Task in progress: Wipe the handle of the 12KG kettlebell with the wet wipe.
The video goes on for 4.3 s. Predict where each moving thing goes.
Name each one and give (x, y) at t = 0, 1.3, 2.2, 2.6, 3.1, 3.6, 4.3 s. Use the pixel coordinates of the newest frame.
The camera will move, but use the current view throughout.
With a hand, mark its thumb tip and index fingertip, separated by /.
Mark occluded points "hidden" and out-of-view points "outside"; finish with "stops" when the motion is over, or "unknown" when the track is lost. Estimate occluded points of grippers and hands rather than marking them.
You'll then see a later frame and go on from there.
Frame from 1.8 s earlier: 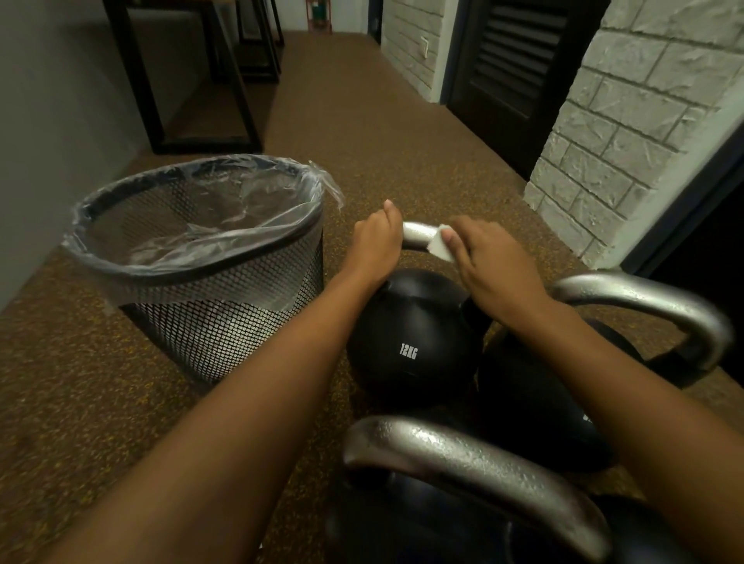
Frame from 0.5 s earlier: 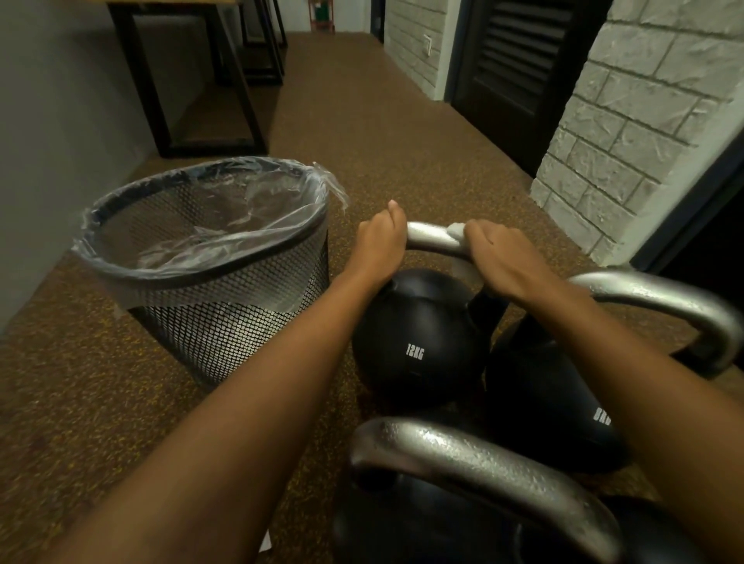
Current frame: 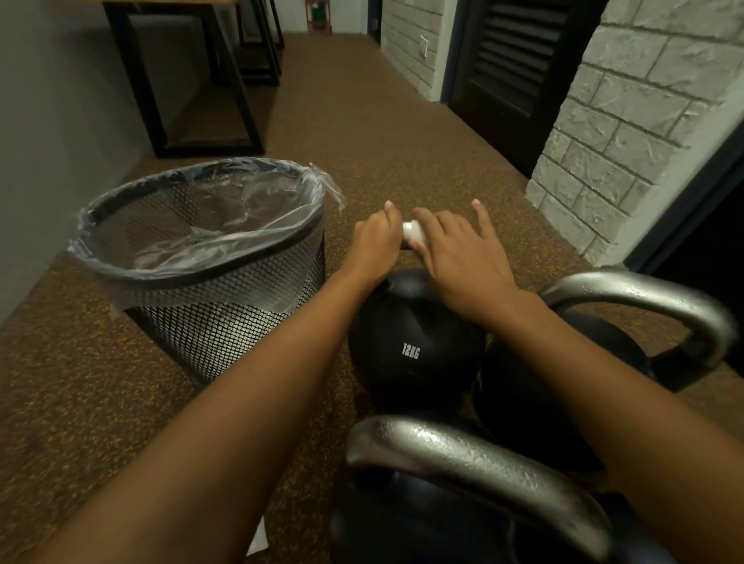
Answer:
white wet wipe: (414, 233) (481, 269) (467, 239) (489, 281) (412, 236) (457, 243) (458, 245)
left hand: (392, 198)/(409, 238) (390, 200)/(400, 226) (389, 199)/(403, 238) stops
right hand: (415, 237)/(420, 208) (489, 261)/(492, 233) (470, 257)/(471, 243) (480, 280)/(506, 268) (421, 251)/(414, 212) (458, 229)/(453, 245) (453, 207)/(454, 240)

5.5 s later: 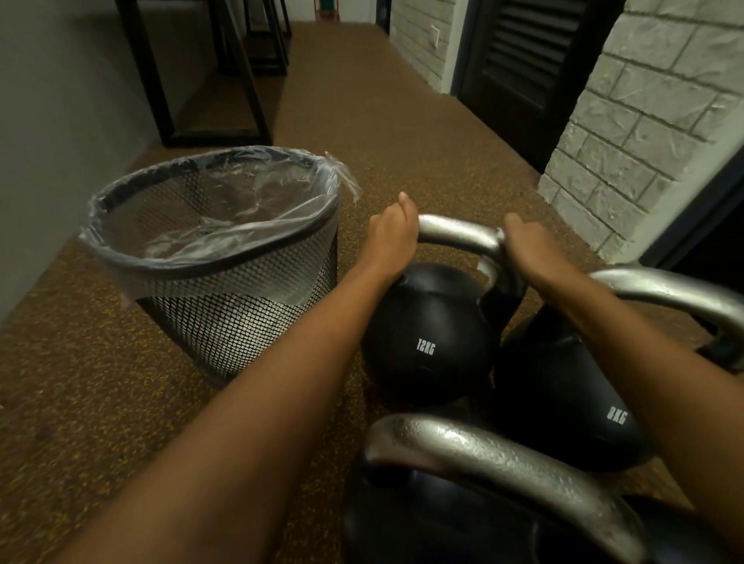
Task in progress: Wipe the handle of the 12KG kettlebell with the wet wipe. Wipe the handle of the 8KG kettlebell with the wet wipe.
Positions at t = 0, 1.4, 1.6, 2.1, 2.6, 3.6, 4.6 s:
white wet wipe: (494, 256) (449, 235) (458, 237) (482, 248) (495, 249) (558, 260) (652, 273)
left hand: (405, 189)/(422, 228) (404, 189)/(419, 224) (405, 189)/(418, 225) (404, 189)/(421, 228) (403, 189)/(414, 225) (546, 183)/(525, 189) (680, 267)/(667, 190)
right hand: (501, 219)/(492, 246) (462, 213)/(458, 217) (467, 213)/(466, 227) (492, 230)/(489, 213) (502, 272)/(501, 235) (569, 277)/(566, 233) outside/(724, 270)

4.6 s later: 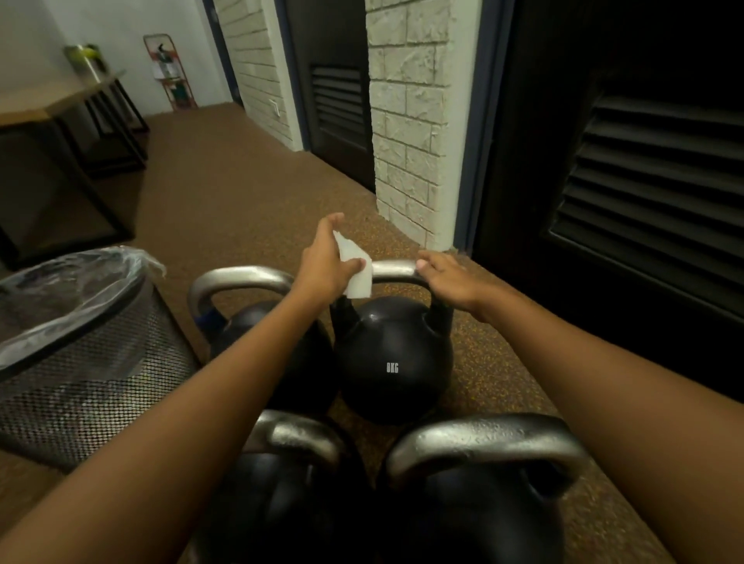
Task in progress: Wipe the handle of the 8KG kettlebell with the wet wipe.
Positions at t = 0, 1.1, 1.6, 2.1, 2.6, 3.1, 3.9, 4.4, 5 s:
white wet wipe: (355, 266) (368, 277) (365, 276) (352, 299) (356, 294) (374, 272) (373, 271) (371, 278) (366, 283)
left hand: (362, 258)/(342, 213) (369, 279)/(373, 249) (371, 285)/(363, 257) (358, 295)/(334, 287) (360, 285)/(329, 285) (378, 272)/(358, 249) (367, 252)/(372, 264) (367, 244)/(373, 266) (357, 252)/(361, 275)
right hand: (417, 259)/(415, 248) (412, 259)/(406, 262) stops

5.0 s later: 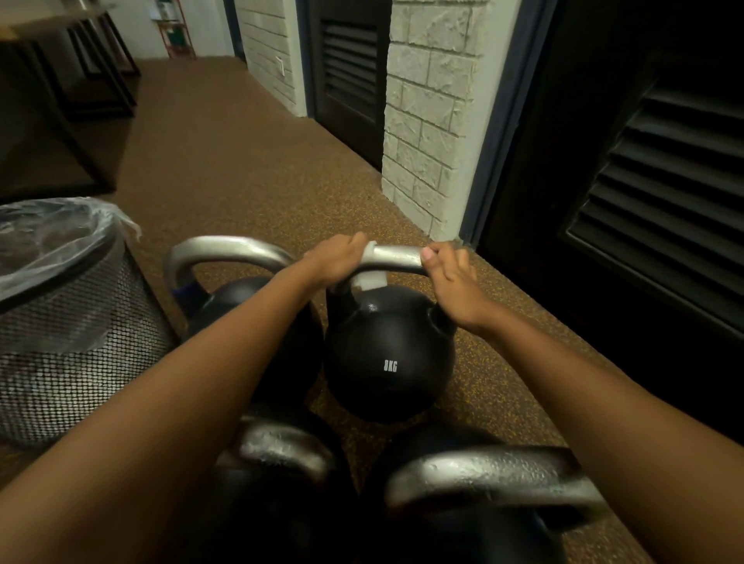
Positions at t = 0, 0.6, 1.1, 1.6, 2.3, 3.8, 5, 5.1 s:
left hand: (364, 234)/(365, 260) (367, 231)/(369, 238) (377, 232)/(381, 233) (375, 228)/(378, 243) (365, 233)/(364, 256) (382, 230)/(384, 249) (369, 271)/(346, 256) (364, 275)/(338, 263)

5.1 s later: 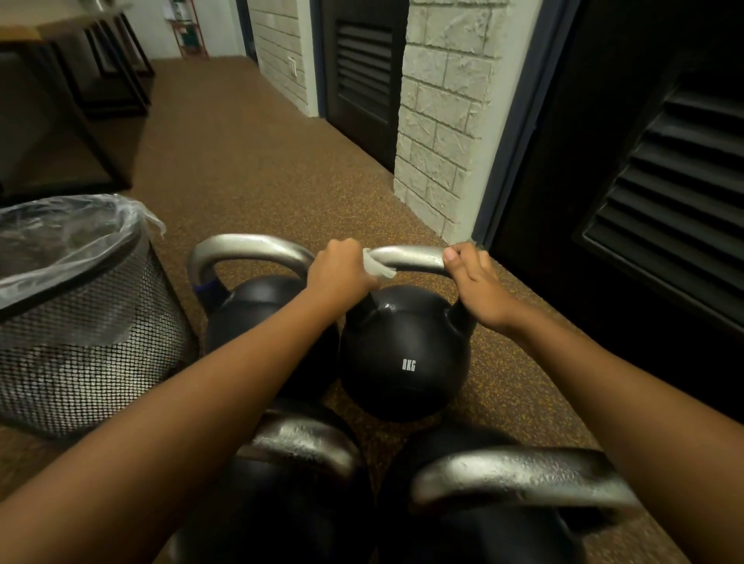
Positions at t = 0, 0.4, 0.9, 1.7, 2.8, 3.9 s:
white wet wipe: (377, 266) (382, 266) (427, 251) (423, 263) (402, 265) (396, 257)
left hand: (384, 274)/(358, 262) (371, 267)/(358, 253) (435, 247)/(422, 224) (412, 252)/(422, 231) (396, 238)/(390, 248) (379, 241)/(378, 251)

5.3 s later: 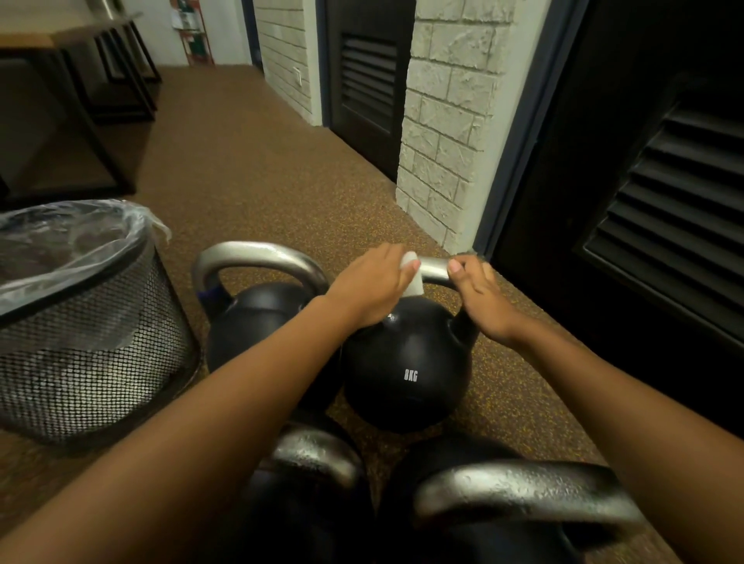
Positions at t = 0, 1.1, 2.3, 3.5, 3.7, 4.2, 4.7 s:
white wet wipe: (412, 274) (400, 278) (455, 282) (414, 277) (439, 282) (420, 279) (419, 276)
left hand: (416, 259)/(409, 253) (401, 268)/(391, 242) (398, 296)/(399, 245) (405, 288)/(392, 252) (411, 293)/(398, 255) (406, 264)/(399, 258) (407, 264)/(396, 256)
right hand: (451, 261)/(442, 265) (451, 262)/(441, 268) (470, 263)/(464, 266) (408, 250)/(413, 261) (436, 246)/(432, 273) (420, 248)/(421, 263) (426, 239)/(424, 253)

